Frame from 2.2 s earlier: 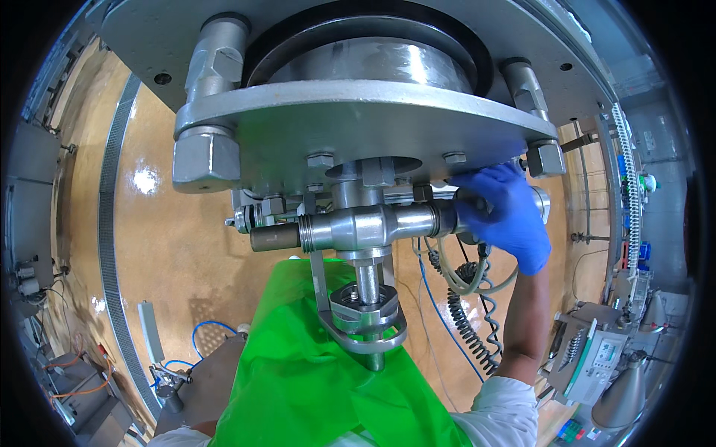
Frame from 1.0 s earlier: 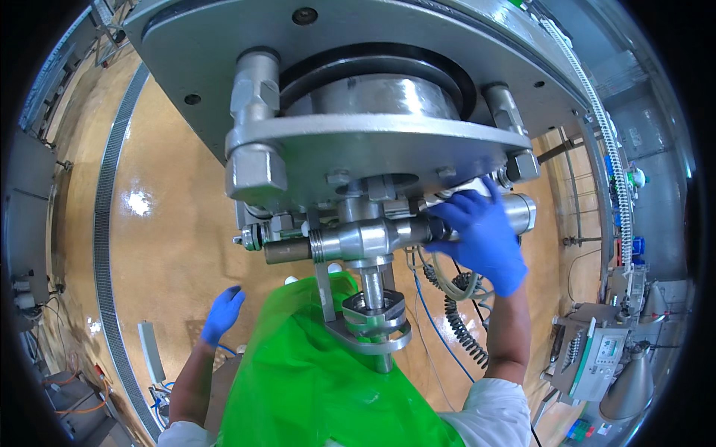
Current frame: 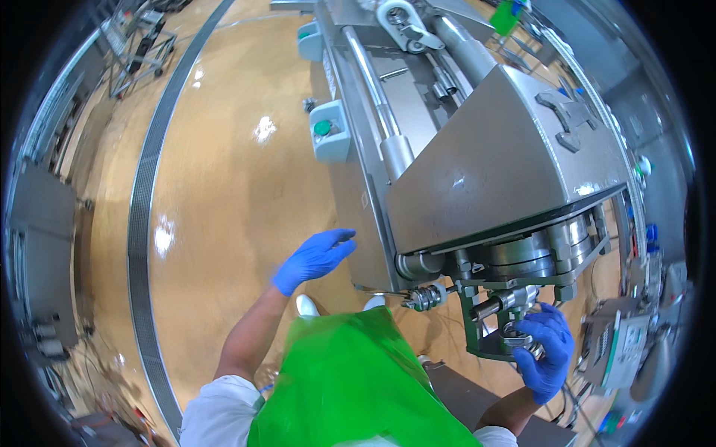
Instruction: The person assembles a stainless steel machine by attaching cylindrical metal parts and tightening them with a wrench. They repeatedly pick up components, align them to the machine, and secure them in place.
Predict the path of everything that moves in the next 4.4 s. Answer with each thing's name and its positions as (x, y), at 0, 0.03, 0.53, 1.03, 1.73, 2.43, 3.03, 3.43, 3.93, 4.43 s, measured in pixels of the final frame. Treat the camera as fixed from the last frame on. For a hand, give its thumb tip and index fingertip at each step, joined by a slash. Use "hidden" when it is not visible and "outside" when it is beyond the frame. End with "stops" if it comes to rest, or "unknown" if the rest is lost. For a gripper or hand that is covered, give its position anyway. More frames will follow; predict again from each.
slim steel piston rod: (393, 74) (393, 74) (393, 74) (393, 74) (392, 87) (380, 154) (350, 148) (338, 190) (367, 258) (459, 347)
large stepped steel cylinder cap: (445, 82) (445, 82) (445, 82) (445, 82) (445, 82) (443, 89) (441, 95) (414, 104) (373, 87) (317, 211)
short steel sleeve: (440, 92) (440, 92) (440, 92) (440, 92) (440, 92) hidden hidden hidden (386, 67) (337, 192)
left hand: (350, 247)/(348, 236) (352, 242)/(352, 232) (382, 282)/(383, 283) (369, 175)/(374, 183) (394, 98)/(391, 97) (426, 101)/(457, 100) (429, 98)/(444, 96) (404, 107)/(418, 105) (380, 85)/(400, 77) (321, 203)/(347, 210)
right hand: (512, 351)/(525, 323) (505, 352)/(518, 323) (438, 357)/(453, 336) (334, 307)/(358, 296) (296, 250)/(320, 249) (374, 151)/(369, 148) (347, 131)/(335, 135) (339, 170)/(324, 173) (372, 240)/(373, 239) (465, 324)/(464, 323)

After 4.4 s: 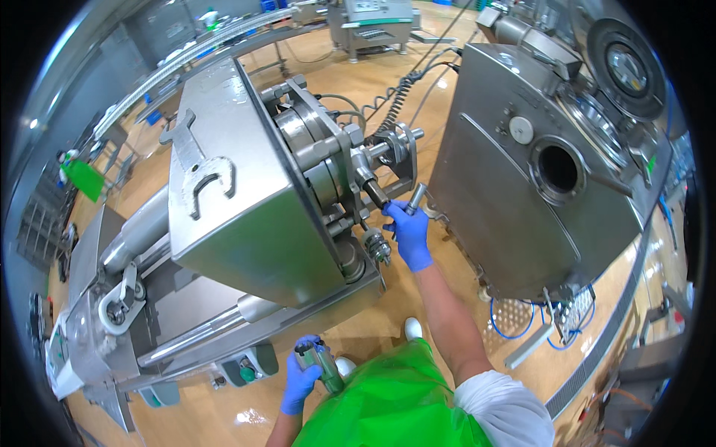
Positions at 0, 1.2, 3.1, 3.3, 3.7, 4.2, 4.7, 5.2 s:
slim steel piston rod: (411, 208) (466, 257) (469, 268) (425, 279) (411, 223) (392, 215) (381, 209) (397, 230)
large stepped steel cylinder cap: (328, 369) (455, 254) (452, 265) (411, 277) (391, 249) (382, 247) stops
short steel sleeve: (305, 356) (380, 233) (375, 195) stops
left hand: (320, 367)/(315, 340) (392, 241)/(372, 223) (365, 225)/(385, 216) (397, 266)/(406, 259) (369, 248)/(378, 226) (362, 245)/(364, 224) (352, 245)/(363, 224) (353, 240)/(364, 217)
right hand: (388, 205)/(387, 206) (462, 280)/(439, 271) (454, 294)/(444, 273) (425, 292)/(417, 273) (408, 236)/(399, 222) (383, 227)/(386, 210) (377, 222)/(376, 202) (397, 238)/(396, 222)

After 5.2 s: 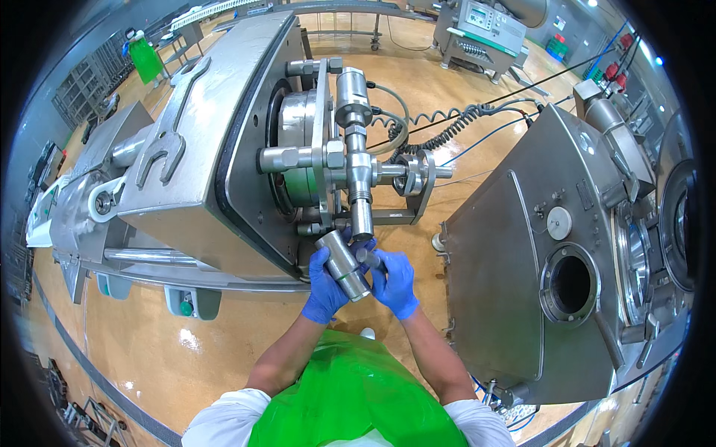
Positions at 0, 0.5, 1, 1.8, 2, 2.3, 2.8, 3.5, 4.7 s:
slim steel piston rod: (371, 260) (366, 246) (371, 241) (372, 253) (378, 275) (368, 246) (373, 240) (382, 244) (371, 244)
large stepped steel cylinder cap: (343, 266) (342, 267) (344, 266) (342, 271) (337, 289) (339, 301) (332, 306) (329, 314) (332, 315)
left hand: (323, 247)/(351, 229) (322, 249)/(349, 230) (323, 249)/(350, 228) (325, 255)/(348, 232) (324, 271)/(346, 251) (327, 286)/(349, 266) (324, 290)/(342, 275) (323, 302)/(339, 286) (327, 303)/(343, 289)
right hand: (372, 266)/(376, 251) (368, 256)/(373, 240) (368, 251)/(373, 240) (369, 262)/(370, 247) (368, 266)/(370, 257) (363, 257)/(370, 256) (364, 250)/(367, 251) (368, 247)/(364, 250) (394, 220)/(366, 220)

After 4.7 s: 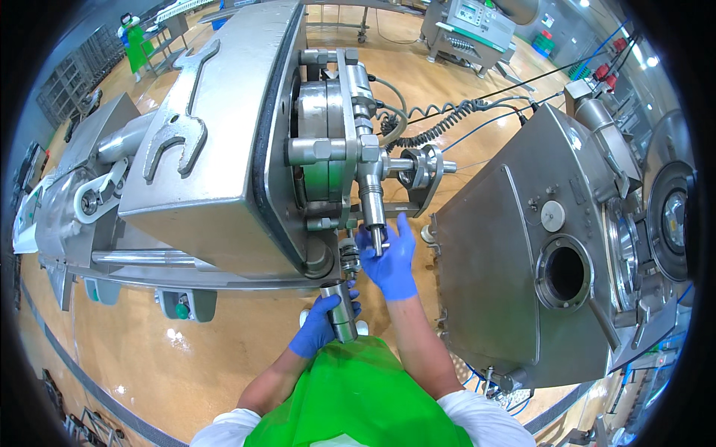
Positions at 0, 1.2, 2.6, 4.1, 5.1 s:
large stepped steel cylinder cap: (339, 311) (350, 300) (396, 258) (383, 272) (368, 232)
left hand: (335, 299)/(348, 284) (347, 287)/(357, 271) (370, 241)/(380, 229) (338, 235)/(358, 233) (350, 251)/(342, 245)
right hand: (401, 213)/(373, 213) (371, 285)/(370, 271) (356, 87)/(362, 104) (380, 298)/(379, 292) (435, 223)/(427, 222)

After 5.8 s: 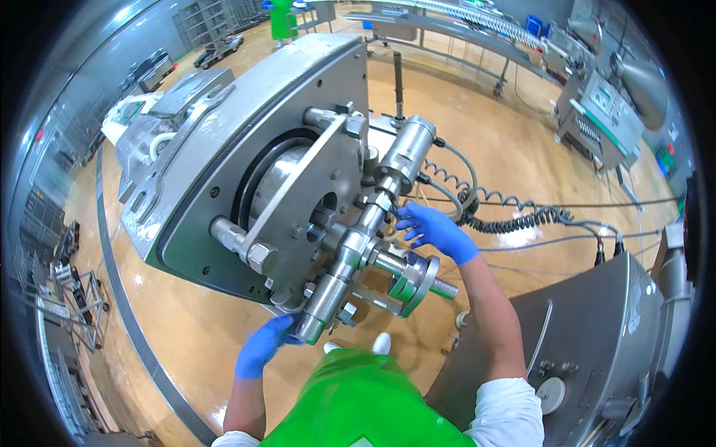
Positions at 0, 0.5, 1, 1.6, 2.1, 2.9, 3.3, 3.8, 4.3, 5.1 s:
large flat double-ended wrench: (173, 145) (173, 145) (173, 145) (173, 145) (173, 145) (173, 145) (173, 145) (173, 145) (173, 145) (166, 173)
left hand: (294, 319)/(309, 320) (303, 317)/(337, 322) (301, 326)/(311, 319) (322, 327)/(332, 317) (319, 320)/(340, 318) (330, 323)/(336, 323) (327, 326)/(338, 324) (331, 326)/(332, 323) (305, 360)/(288, 336) (159, 231)/(146, 195)
right hand: (412, 209)/(400, 216) (396, 196)/(392, 218) (389, 199)/(370, 200) (382, 199)/(366, 205) (383, 196)/(369, 207) (383, 193)/(374, 220) (382, 227)/(386, 248) (379, 194)/(369, 210) (394, 202)/(393, 227) (395, 296)/(379, 256)

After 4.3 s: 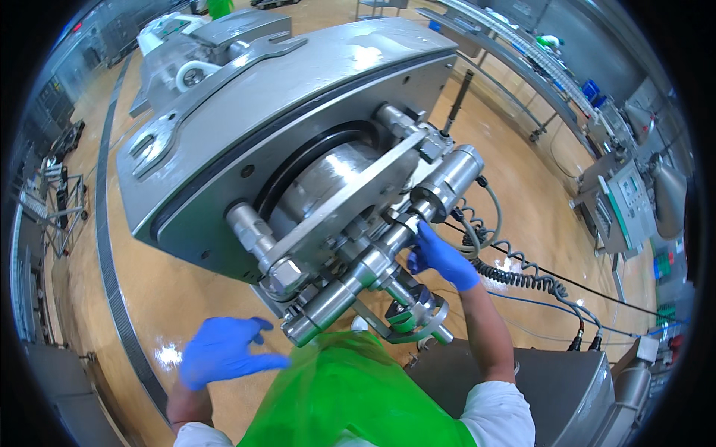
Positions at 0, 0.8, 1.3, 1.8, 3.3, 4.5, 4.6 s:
large flat double-ended wrench: (204, 92) (181, 119) (138, 171) (357, 393) (382, 401) (348, 394) (346, 396)
left hand: (284, 368)/(268, 334) (153, 196)/(148, 141) (97, 246)/(91, 206) (265, 352)/(298, 334) (294, 371)/(304, 354) (317, 353)/(318, 303) (316, 353)/(317, 303)
right hand: (418, 224)/(406, 247) (405, 341)/(400, 294) (332, 387)/(337, 331) outside/(494, 425) (375, 407)/(380, 396) (348, 404)/(350, 401) (346, 403)/(347, 401)

